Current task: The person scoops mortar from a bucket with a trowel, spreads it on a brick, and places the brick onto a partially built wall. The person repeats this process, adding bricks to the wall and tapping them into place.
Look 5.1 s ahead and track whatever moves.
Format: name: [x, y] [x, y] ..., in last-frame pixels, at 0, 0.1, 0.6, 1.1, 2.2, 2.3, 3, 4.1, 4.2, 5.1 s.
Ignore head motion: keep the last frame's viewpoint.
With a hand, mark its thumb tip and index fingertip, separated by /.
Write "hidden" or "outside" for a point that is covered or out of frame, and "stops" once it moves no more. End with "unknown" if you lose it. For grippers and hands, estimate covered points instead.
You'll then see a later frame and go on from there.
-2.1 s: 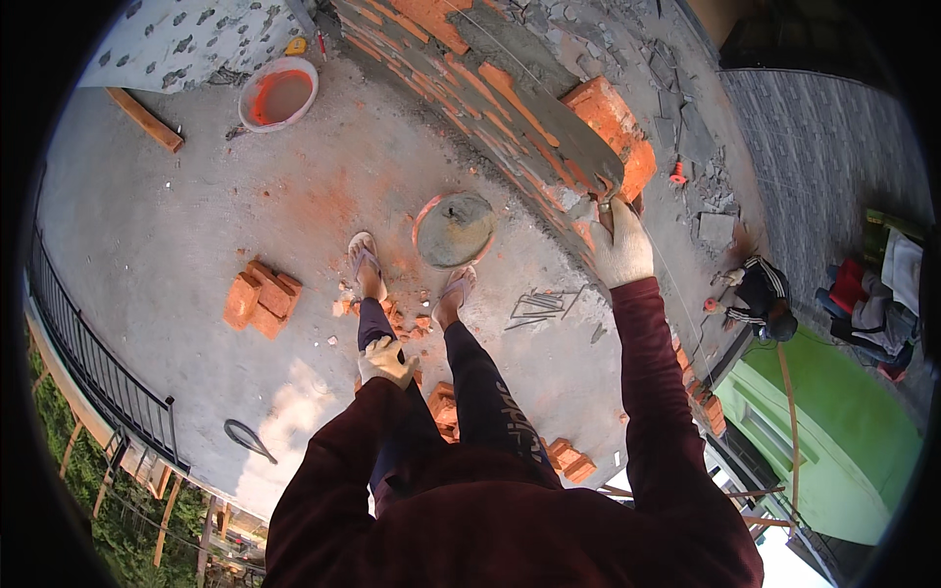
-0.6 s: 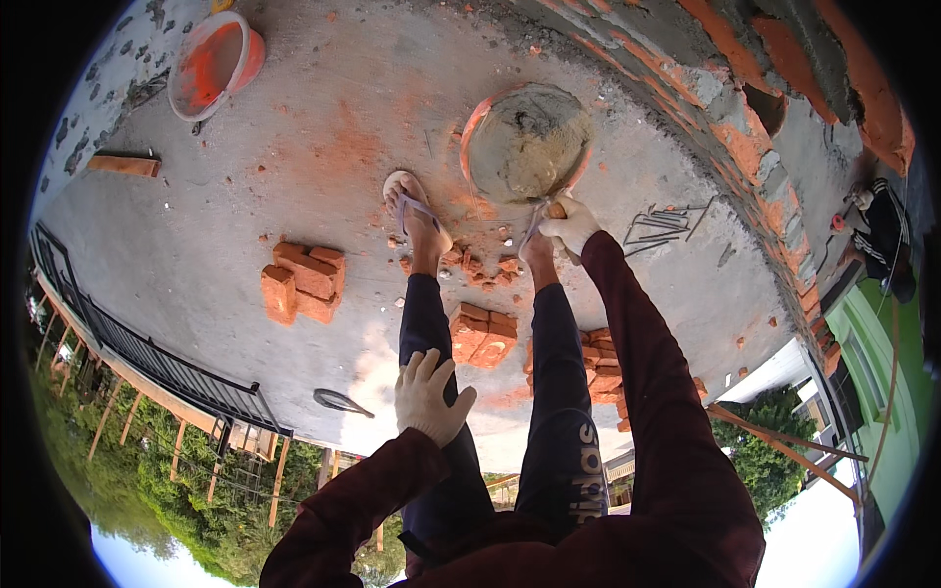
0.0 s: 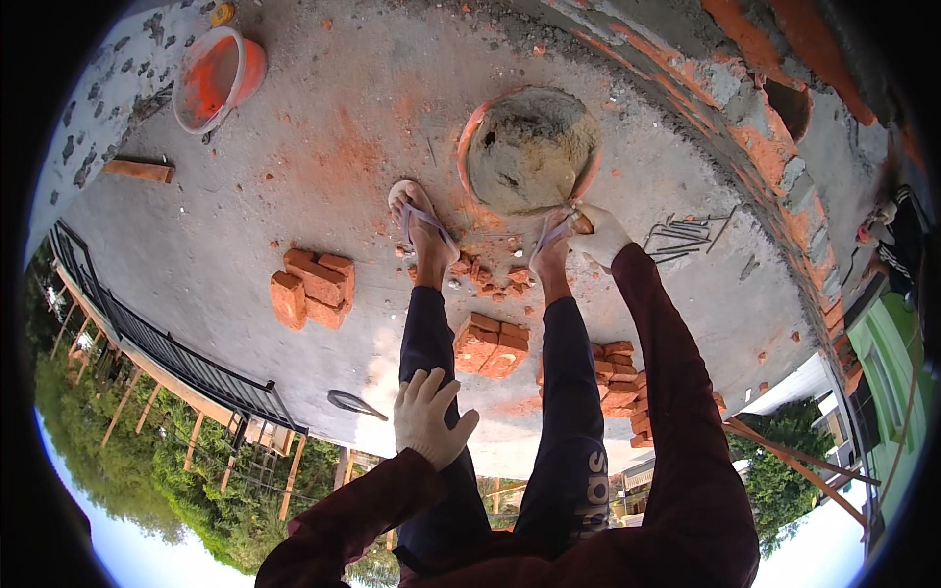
steel trowel with wooden handle: [547, 207] [556, 193] [576, 204] [624, 253] hidden hidden hidden [787, 140] [859, 142] hidden
left hand: [471, 415]/[454, 387] [468, 414]/[452, 385] [501, 380]/[505, 332] [464, 323]/[455, 277] [379, 429]/[377, 386] [379, 426]/[377, 382] [375, 416]/[373, 368] [354, 402]/[355, 357] [349, 389]/[352, 347] [389, 391]/[392, 364]
right hand: [574, 241]/[571, 223] [575, 237]/[572, 221] [603, 252]/[609, 244] [668, 344]/[680, 331] unknown

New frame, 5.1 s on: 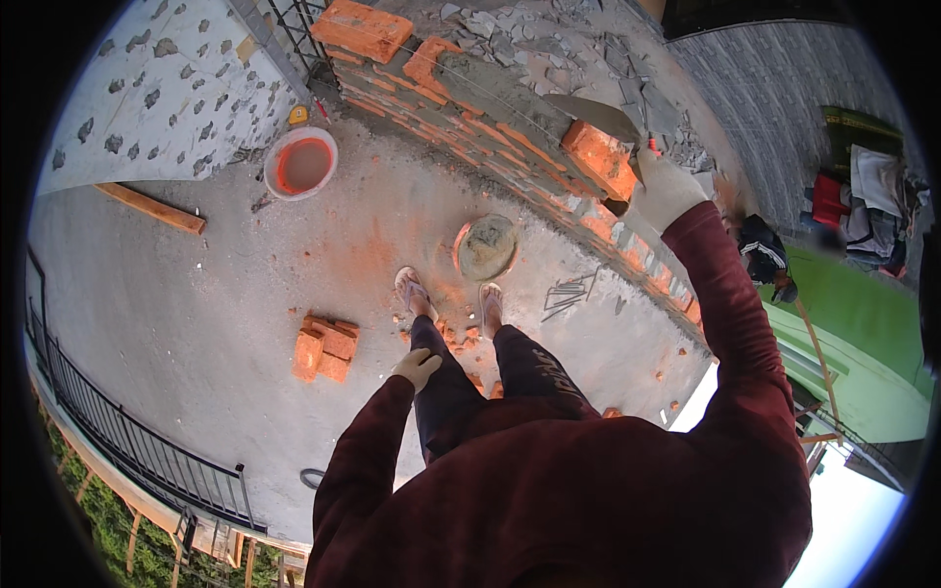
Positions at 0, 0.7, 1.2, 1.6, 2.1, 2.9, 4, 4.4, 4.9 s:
steel trowel with wooden handle: [612, 125] [607, 213] [605, 227] [611, 211] [577, 247] [578, 251] [534, 344] [544, 348] [537, 346]
left hand: [440, 360]/[432, 355] [497, 385]/[471, 370] [499, 395]/[479, 384] [488, 397]/[471, 388] [492, 397]/[476, 388] [462, 395]/[449, 394] [481, 397]/[481, 415] [461, 374]/[466, 407] [463, 377]/[471, 407]
right hand: [637, 188]/[643, 166] [610, 252]/[617, 238] [603, 261]/[607, 254] [627, 235]/[602, 240] [586, 279]/[570, 282] [583, 281]/[591, 272] [561, 363]/[562, 359] stops

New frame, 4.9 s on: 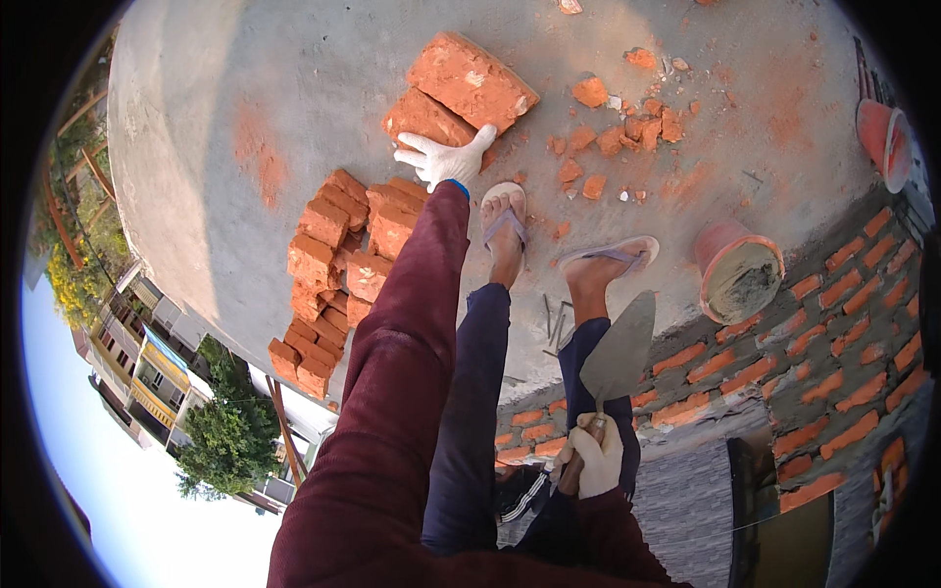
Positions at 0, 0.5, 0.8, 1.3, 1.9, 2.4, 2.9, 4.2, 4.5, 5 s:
steel trowel with wooden handle: [616, 362] [636, 363] [707, 433] [744, 543] outside outside [779, 586] [824, 540] [851, 508] [863, 460]
red clay brick: [429, 125] [418, 146] [410, 227] hidden [818, 579] [837, 562] [874, 496] [862, 437] [866, 435] [868, 420]
left hand: [491, 135]/[399, 139] [435, 147]/[393, 150] [331, 281]/[386, 223] unknown
right hand: [579, 432]/[583, 423] [605, 434]/[605, 423] [663, 486]/[665, 475] [685, 567]/[689, 554] outside unknown

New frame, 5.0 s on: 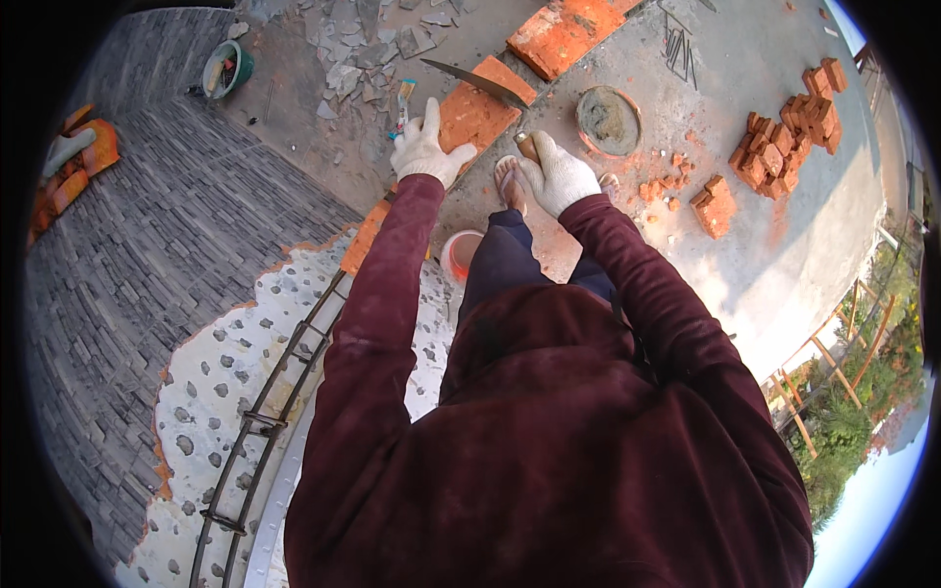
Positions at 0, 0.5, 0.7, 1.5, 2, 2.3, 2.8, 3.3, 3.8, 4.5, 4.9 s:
steel trowel with wooden handle: [494, 91] [503, 90] [504, 96] [498, 108] [507, 93] [562, 156] [475, 173] [468, 189] [409, 270] [516, 18] [502, 75]
red clay brick: [479, 109] [483, 103] [476, 103] [450, 97] [454, 105] [467, 98] [473, 101] [473, 106] [474, 107] [482, 111] [477, 121]
left hand: [470, 149]/[430, 100] [473, 144]/[431, 95] [469, 143]/[426, 94] [455, 142]/[412, 92] [459, 139]/[417, 90] [462, 122]/[444, 77] [465, 123]/[461, 79] [463, 122]/[460, 80] [452, 119]/[447, 80] [552, 148]/[512, 111] [559, 135]/[515, 108]
right hand: [525, 163]/[536, 142] [530, 161]/[544, 145] [526, 159]/[543, 146] [503, 169]/[518, 151] [528, 158]/[533, 143] [578, 175]/[548, 191] [476, 188]/[448, 218] [451, 226]/[443, 232] [401, 309]/[394, 311] [559, 29]/[560, 27] [518, 114]/[517, 106]

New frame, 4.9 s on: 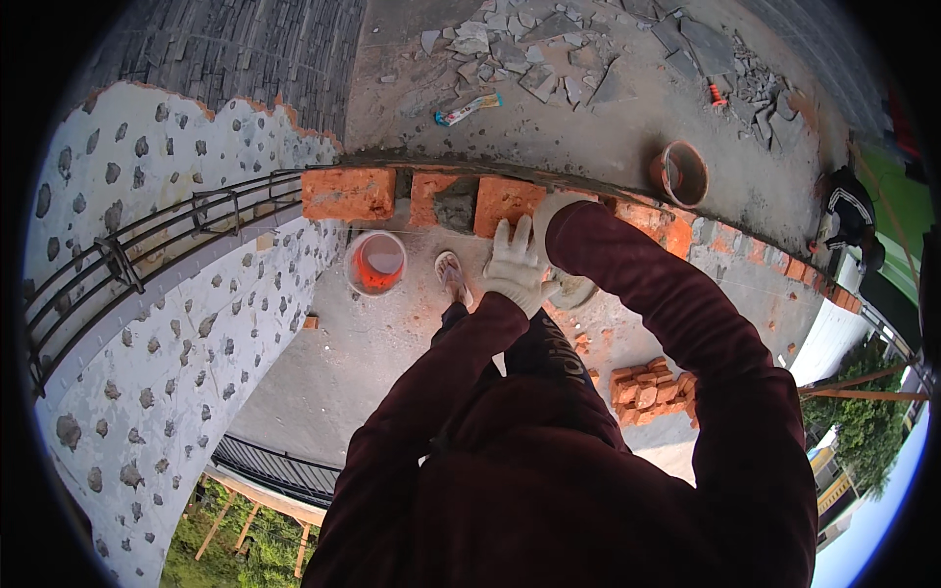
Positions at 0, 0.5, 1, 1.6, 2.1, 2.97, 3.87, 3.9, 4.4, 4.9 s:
steel trowel with wooden handle: [579, 213] [489, 265] [548, 239] [654, 307] [598, 244] [572, 294] [587, 313] [589, 316] [562, 305] [445, 202]
left hand: [556, 282]/[555, 236] [534, 343]/[529, 310] [484, 408]/[475, 386] [530, 317]/[528, 312] [525, 365]/[519, 354] [492, 403]/[484, 391] [485, 400]/[477, 385] [486, 400]/[477, 385] [465, 370]/[452, 356] [387, 377]/[384, 369]
right hand: [554, 244]/[556, 235] [537, 301]/[537, 281] [564, 272]/[577, 257] [657, 345]/[665, 337] [612, 278]/[613, 265] [575, 308]/[576, 309] [592, 347]/[594, 341] [594, 352]/[597, 346] [601, 357]/[599, 341] [491, 228]/[488, 212]

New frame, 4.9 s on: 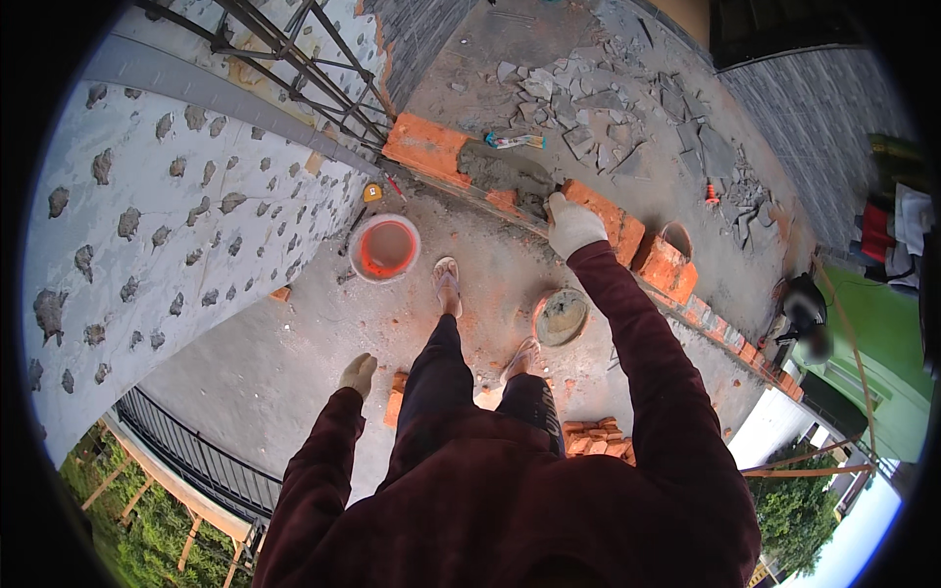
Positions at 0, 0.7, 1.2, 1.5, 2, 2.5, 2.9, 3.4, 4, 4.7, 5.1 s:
steel trowel with wooden handle: [526, 191] [534, 205] [605, 269] [605, 356] [564, 334] [541, 322] [555, 336] [598, 345] [499, 174] [544, 201] [514, 171]
left hand: [375, 358]/[368, 353] [408, 310]/[406, 306] [424, 354]/[417, 347] [453, 402]/[432, 368] [431, 409]/[422, 377] [417, 395]/[413, 368] [419, 393]/[415, 366] [407, 367]/[394, 344] [363, 439]/[355, 435] [373, 403]/[370, 396] [378, 396]/[374, 386]
right hand: [560, 225]/[560, 212] [557, 229]/[563, 241] [634, 334]/[634, 329] [608, 387]/[612, 382] [556, 352]/[557, 352] [527, 327]/[526, 328] [537, 358]/[539, 355] [602, 400]/[604, 385] [529, 204]/[532, 187] [575, 214]/[582, 214] [548, 194]/[556, 198]

